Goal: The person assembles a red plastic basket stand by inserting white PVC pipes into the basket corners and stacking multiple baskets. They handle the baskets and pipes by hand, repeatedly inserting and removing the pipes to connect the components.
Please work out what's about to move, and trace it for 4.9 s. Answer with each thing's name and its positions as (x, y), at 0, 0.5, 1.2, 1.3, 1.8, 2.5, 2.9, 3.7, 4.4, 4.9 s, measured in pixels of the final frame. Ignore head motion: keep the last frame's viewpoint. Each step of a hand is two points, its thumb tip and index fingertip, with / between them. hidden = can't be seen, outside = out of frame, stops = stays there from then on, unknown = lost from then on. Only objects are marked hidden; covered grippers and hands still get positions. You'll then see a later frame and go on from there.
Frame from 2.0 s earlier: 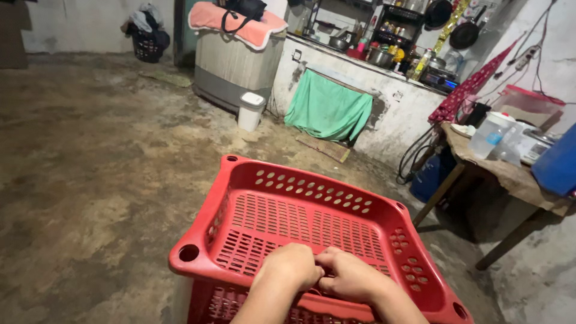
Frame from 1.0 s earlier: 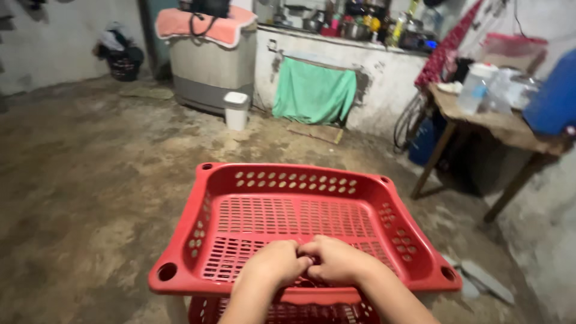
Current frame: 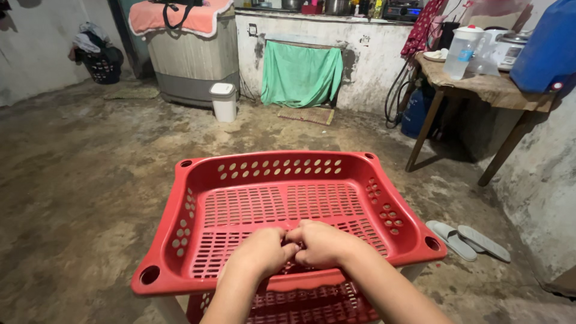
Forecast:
red perforated plastic basket: (286, 221) (286, 221) (285, 212) (284, 209) (274, 212) (261, 176) (272, 175) (288, 182) (295, 176) (300, 182)
red basket stand with white pipes: (288, 306) (288, 306) (281, 316) (282, 314) (316, 287) (293, 291) (289, 296) (285, 297) (277, 276) (267, 272)
left hand: (293, 249)/(287, 248) (294, 227)/(286, 207) (201, 288)/(189, 267) (209, 293)/(192, 273) (239, 281)/(227, 259) (250, 257)/(243, 245) (250, 256)/(254, 246) (260, 257)/(275, 249) (285, 246)/(298, 227) (290, 255)/(312, 251)
right hand: (300, 257)/(289, 249) (299, 247)/(292, 213) (310, 260)/(302, 254) (314, 261)/(305, 251) outside/(240, 304) (236, 264)/(241, 221) (228, 268)/(241, 221) (247, 266)/(242, 229) (294, 259)/(294, 216) (303, 268)/(311, 231)

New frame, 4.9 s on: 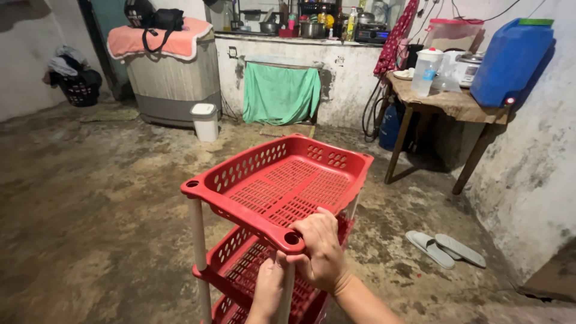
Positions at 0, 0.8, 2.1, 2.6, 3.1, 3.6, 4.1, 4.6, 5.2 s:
red perforated plastic basket: (284, 186) (279, 185) (275, 186) (263, 180) (254, 180) (261, 179) (271, 181) (287, 177) (278, 168)
red basket stand with white pipes: (256, 270) (259, 276) (280, 276) (274, 274) (273, 268) (284, 263) (282, 282) (284, 279) (290, 268)
left hand: (277, 251)/(298, 248) (307, 275)/(305, 270) (196, 244)/(201, 231) (209, 245)/(192, 218) (210, 230)/(204, 222) (191, 241)/(201, 223) (214, 244)/(235, 229) (238, 234)/(253, 222) (248, 226)/(241, 208)
right hand: (289, 257)/(295, 226) (287, 236)/(294, 207) (327, 229)/(326, 201) (337, 199)/(339, 179) (304, 210)/(315, 170) (202, 244)/(202, 212) (231, 241)/(252, 208) (249, 225)/(271, 200) (240, 204)/(261, 183)

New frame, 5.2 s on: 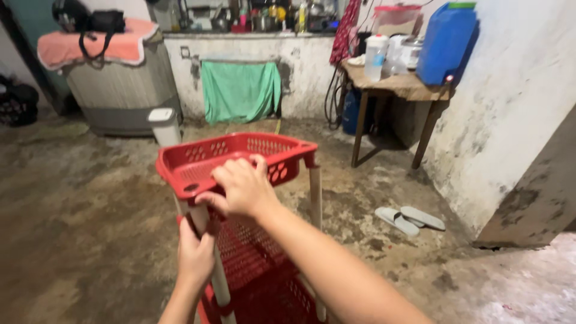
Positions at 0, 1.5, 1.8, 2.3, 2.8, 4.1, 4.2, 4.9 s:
red perforated plastic basket: (234, 162) (247, 172) (255, 166) (252, 157) (241, 169) (265, 198) (257, 192) (239, 196)
red basket stand with white pipes: (256, 257) (252, 264) (258, 261) (264, 252) (254, 250) (269, 263) (264, 264) (249, 279)
left hand: (212, 223)/(204, 207) (209, 217)/(234, 217) (236, 219)/(246, 237) (260, 228)/(254, 233) (186, 261)/(157, 259) (154, 226)/(160, 208) (158, 233)/(163, 215) (173, 265)/(164, 250)
right hand: (199, 201)/(219, 179) (219, 219)/(245, 190) (231, 188)/(260, 175) (225, 174)/(248, 159) (256, 209)/(265, 181) (354, 247)/(347, 218) (356, 226)/(348, 202) (204, 260)/(193, 224)

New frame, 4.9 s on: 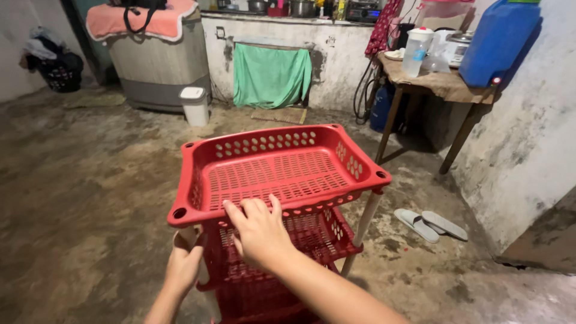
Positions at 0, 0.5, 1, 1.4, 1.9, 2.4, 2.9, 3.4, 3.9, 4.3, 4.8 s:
red perforated plastic basket: (273, 178) (266, 177) (256, 169) (263, 162) (267, 166) (279, 168) (278, 155) (280, 166) (273, 194) (250, 191) (275, 184)
red basket stand with white pipes: (275, 261) (265, 268) (267, 266) (274, 259) (279, 261) (288, 259) (286, 252) (279, 252) (254, 269) (255, 270) (275, 293)
left hand: (202, 236)/(195, 221) (229, 251)/(217, 235) (230, 219)/(235, 208) (236, 202)/(247, 199) (240, 209)/(260, 215) (256, 214)/(279, 233) (283, 227)/(277, 227) (229, 238)/(208, 233) (184, 227)/(187, 226) (196, 242)/(177, 237) (237, 265)/(232, 242)
right hand: (233, 237)/(227, 200) (225, 238)/(232, 213) (244, 211)/(249, 187) (244, 211)/(250, 179) (256, 214)/(266, 186) (267, 215)/(279, 188) (257, 180)/(270, 160) (277, 215)/(286, 192) (298, 288)/(305, 232) (319, 264)/(308, 218) (267, 267)/(254, 238)

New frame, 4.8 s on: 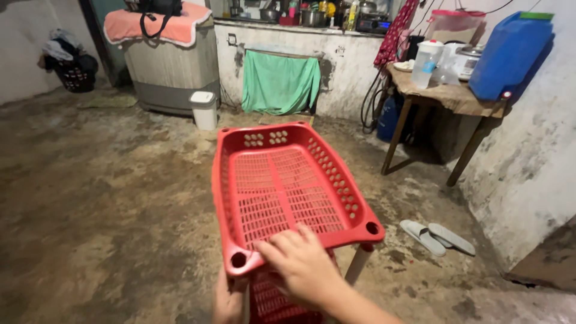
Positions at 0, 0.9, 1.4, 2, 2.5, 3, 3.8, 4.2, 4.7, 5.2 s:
red perforated plastic basket: (284, 193) (272, 178) (268, 177) (259, 176) (277, 164) (266, 169) (255, 177) (253, 181) (270, 194) (264, 188)
red basket stand with white pipes: (284, 302) (271, 284) (268, 283) (262, 275) (262, 275) outside stops
left hand: (242, 275)/(237, 252) (233, 229)/(240, 213) (243, 239)/(243, 241) (225, 277)/(225, 275) (211, 275)/(214, 272) (181, 224)/(194, 198) (206, 279)/(181, 239) (200, 288)/(182, 244) (195, 284)/(185, 251) (243, 262)/(226, 224)
right hand: (275, 276)/(263, 246) (246, 230)/(249, 205) (243, 228)/(249, 203) (251, 226)/(241, 192) (250, 219)/(249, 205) (237, 262)/(230, 251) (324, 218)/(334, 173) (350, 218)/(353, 176) (367, 230)/(379, 182) (347, 256)/(361, 170)

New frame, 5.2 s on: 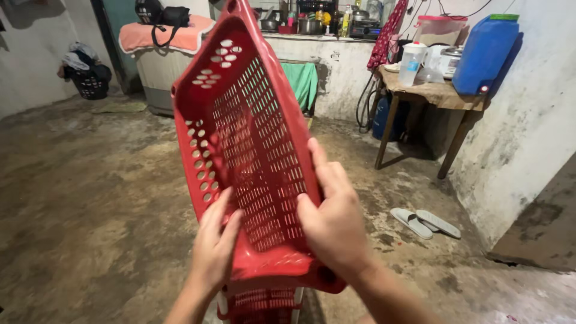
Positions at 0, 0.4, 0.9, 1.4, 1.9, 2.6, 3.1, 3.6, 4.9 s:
red perforated plastic basket: (252, 157) (219, 123) (177, 68) (221, 161) (219, 191) (239, 196) (245, 175) (212, 112) (164, 193)
left hand: (238, 217)/(225, 191) (272, 152)/(268, 141) (198, 133)/(203, 110) (156, 205)/(170, 180) (138, 234)/(154, 215) (147, 226)/(162, 217) (157, 206)/(185, 204) (121, 175)/(133, 177) (26, 262)/(19, 231)
right hand: (306, 199)/(317, 140) (264, 218)/(264, 172) (266, 192)/(280, 116) (251, 224)/(259, 176) (260, 220)/(263, 187) (311, 184)/(304, 178) (307, 178)/(341, 136) (268, 203)/(312, 80) (234, 207)/(215, 199)

